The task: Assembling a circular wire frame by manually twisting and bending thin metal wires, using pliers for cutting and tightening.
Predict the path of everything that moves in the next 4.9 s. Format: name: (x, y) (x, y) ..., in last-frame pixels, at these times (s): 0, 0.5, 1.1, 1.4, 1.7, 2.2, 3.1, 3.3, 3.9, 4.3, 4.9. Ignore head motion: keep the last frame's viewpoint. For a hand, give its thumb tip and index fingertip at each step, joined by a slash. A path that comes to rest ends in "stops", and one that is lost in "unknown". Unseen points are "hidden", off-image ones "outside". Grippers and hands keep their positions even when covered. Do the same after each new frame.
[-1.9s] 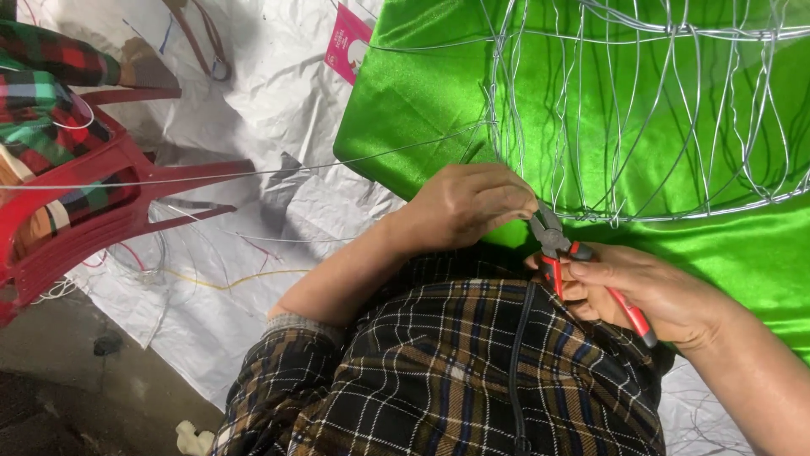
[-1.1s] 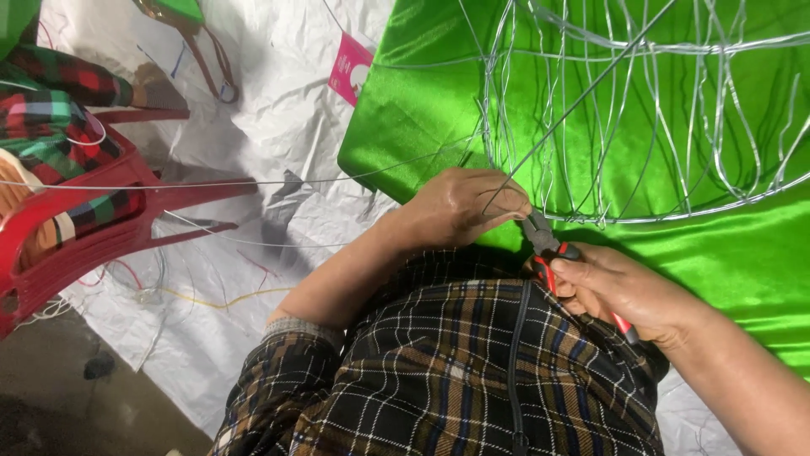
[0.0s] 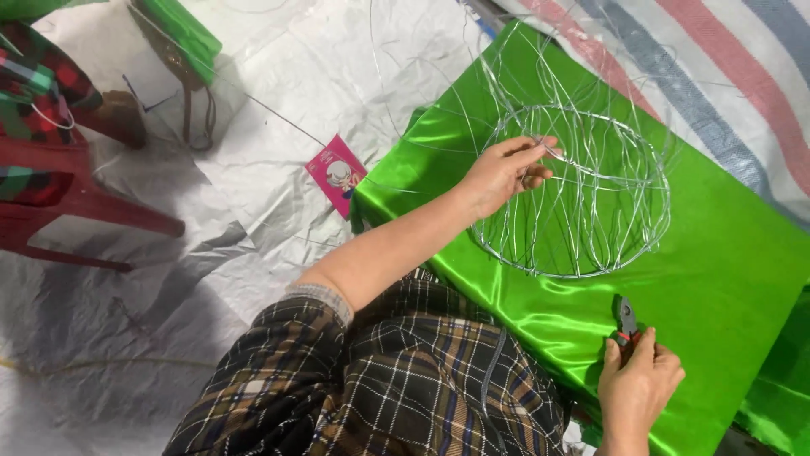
red-handled pliers: (626, 332) (663, 306) stops
circular wire frame: (576, 171) (582, 151) (596, 148) (597, 147) (593, 147) (584, 149) (580, 149) (580, 149) (590, 146) (578, 147) (584, 148)
thin metal wire strand: hidden (628, 119) (639, 127) (636, 130) (641, 130) (633, 129) (613, 159) (616, 155) (636, 155) (601, 162) (608, 144)
left hand: (546, 152)/(557, 141) (564, 174)/(583, 163) (571, 169)/(588, 165) (576, 166)/(582, 173) (576, 166)/(593, 160) (575, 169)/(593, 161) (551, 190)/(558, 205) (555, 190)/(553, 209) (576, 147)/(586, 151) (585, 150)/(596, 166) (588, 185)/(588, 186)
right hand: (609, 344)/(648, 330) (705, 156)/(723, 147) (715, 170)/(748, 168) (714, 166)/(744, 168) (719, 173)/(737, 171) (684, 90)/(653, 114) (688, 90)/(661, 114) (684, 97)/(656, 119) (675, 91)/(655, 112) (671, 76)/(674, 91) (631, 78)/(643, 93)

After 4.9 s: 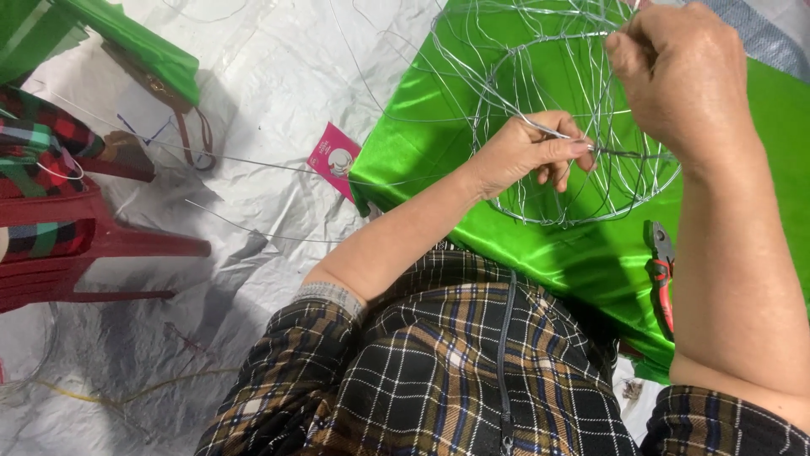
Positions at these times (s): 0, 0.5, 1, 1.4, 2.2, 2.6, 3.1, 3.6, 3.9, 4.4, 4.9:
circular wire frame: (576, 111) (581, 112) (571, 118) (560, 116) (562, 115) stops
thin metal wire strand: (600, 108) (607, 94) (601, 104) (601, 101) (609, 101) (600, 97) (608, 87) (619, 90) (624, 96) (619, 86) (616, 82)
left hand: (581, 150)/(581, 152) (580, 158)/(578, 165) (576, 146)/(574, 158) (573, 146)/(564, 167) (570, 140)/(572, 140) (564, 134)/(564, 134) (557, 134)/(556, 131) (562, 138)/(561, 138) (565, 139)/(566, 140) (568, 141)/(569, 137) (564, 160)/(566, 140)
right hand: (621, 38)/(633, 53) (604, 63)/(590, 48) (605, 64)/(652, 43) (588, 110)/(630, 88) (599, 130)/(630, 90) (604, 111)/(628, 84) (584, 130)/(597, 117) (605, 142)/(593, 140) (614, 141)/(603, 141) (592, 114)/(603, 113) (599, 107)/(608, 116)

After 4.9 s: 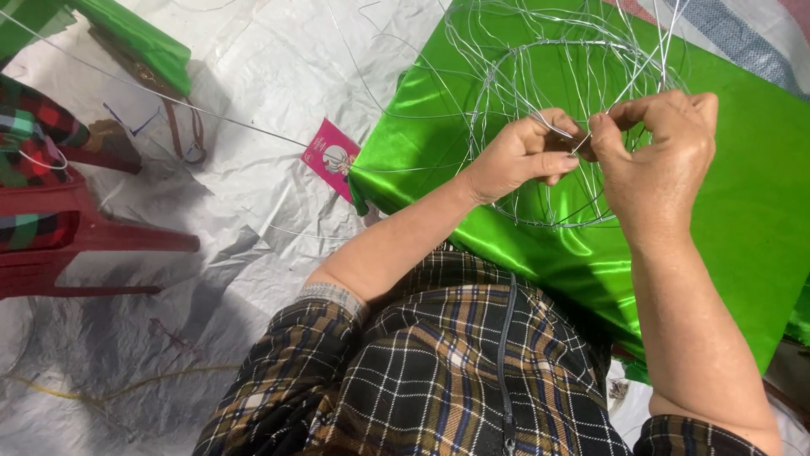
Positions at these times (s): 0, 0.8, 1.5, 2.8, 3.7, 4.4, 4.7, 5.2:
thin metal wire strand: (628, 89) (634, 99) (634, 94) (638, 92) (624, 89) (608, 100) hidden hidden
left hand: (573, 164)/(576, 145) (574, 166)/(584, 154) (575, 169)/(583, 153) (573, 165)/(579, 151) (576, 166)/(565, 152) (579, 170)/(562, 163) (580, 172)/(559, 165) (580, 171)/(573, 151)
right hand: (608, 113)/(617, 123) (623, 113)/(635, 121) (614, 135)/(662, 93) (600, 113)/(623, 120) (600, 154)/(597, 129) (581, 151)/(594, 138) (584, 147)/(584, 150) (580, 151)/(580, 144)

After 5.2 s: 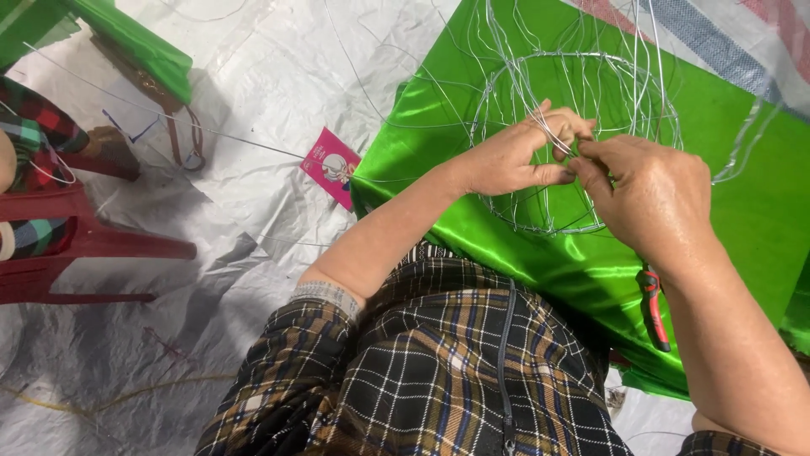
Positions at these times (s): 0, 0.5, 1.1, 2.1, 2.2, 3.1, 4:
left hand: (578, 177)/(570, 158) (587, 178)/(578, 150) (590, 190)/(593, 160) (600, 180)/(593, 159) (599, 178)/(590, 158) (605, 179)/(588, 156) (592, 168)/(591, 142)
right hand: (577, 158)/(578, 152) (585, 157)/(580, 163) (592, 165)/(594, 170) (602, 162)/(607, 162) (598, 158)/(605, 163) (611, 156)/(611, 156) (610, 146)/(609, 150)

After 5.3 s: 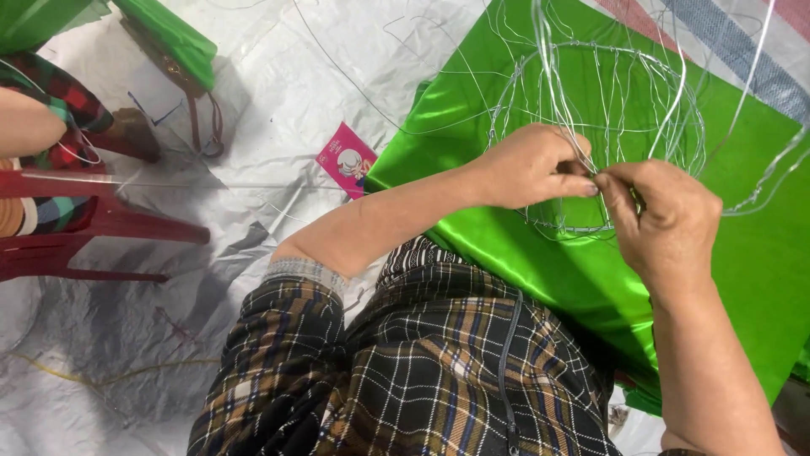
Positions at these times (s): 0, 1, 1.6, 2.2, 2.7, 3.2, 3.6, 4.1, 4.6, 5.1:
circular wire frame: (597, 127) (596, 127) (596, 154) (583, 159) (586, 162) (597, 162) (604, 166) (611, 166) stops
thin metal wire strand: hidden (487, 210) (581, 221) (598, 187) (621, 151) (607, 216) (618, 207) (605, 214) (592, 206) (596, 205)
left hand: (597, 190)/(571, 191) (584, 128)/(568, 143) (589, 141)/(592, 150) (587, 169)/(589, 185) (585, 179)/(582, 188) (586, 175)/(589, 179) (600, 178)/(602, 182) (602, 185)/(594, 189) (590, 177)/(593, 176) (593, 177)/(598, 176)
right hand: (602, 173)/(608, 178) (496, 182)/(501, 186) (565, 212)/(570, 190) (638, 198)/(615, 182) (671, 129)/(663, 131) (625, 215)/(637, 218) (605, 220)/(637, 225) (647, 228)/(651, 238) (714, 235)/(718, 223) (681, 212)/(675, 195)

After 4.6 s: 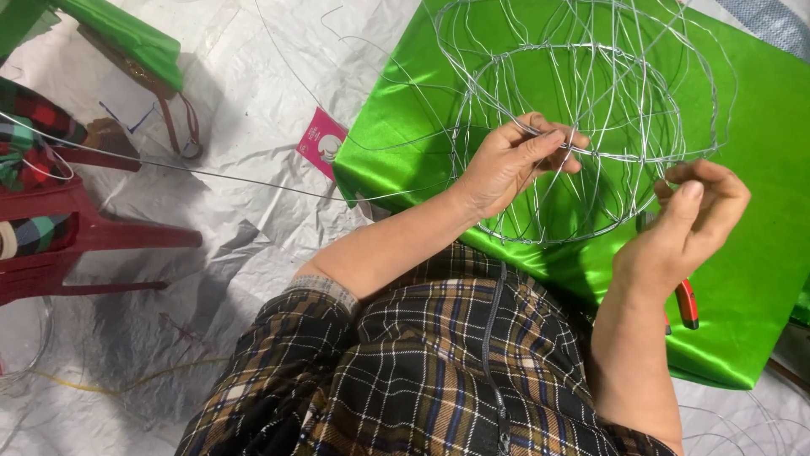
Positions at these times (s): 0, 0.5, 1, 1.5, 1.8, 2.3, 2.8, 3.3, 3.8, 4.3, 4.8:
circular wire frame: (572, 124) (577, 124) (572, 126) (570, 126) (572, 130) (568, 139) (580, 100) (590, 97) (594, 97) stops
thin metal wire strand: (559, 170) (563, 168) (565, 172) (565, 175) (544, 176) (560, 179) (551, 169) (548, 166) (570, 164) (583, 156) hidden
left hand: (555, 139)/(557, 137) (557, 139)/(562, 137) (563, 136)/(566, 138) (564, 142)/(567, 141) (564, 144)/(560, 148) (561, 160)/(550, 165) (575, 117)/(557, 123) (574, 127)/(557, 129) (563, 126)/(556, 128) (565, 134)/(558, 136) (564, 151)/(590, 147)
right hand: (689, 188)/(694, 175) (652, 167)/(646, 149) (651, 187)/(644, 182) (536, 232)/(566, 188) (520, 215)/(524, 192) (513, 220)/(518, 214) (505, 185)/(515, 182) (508, 182)/(517, 189) (551, 193)/(544, 183) (618, 191)/(613, 188) (670, 113)/(696, 83)

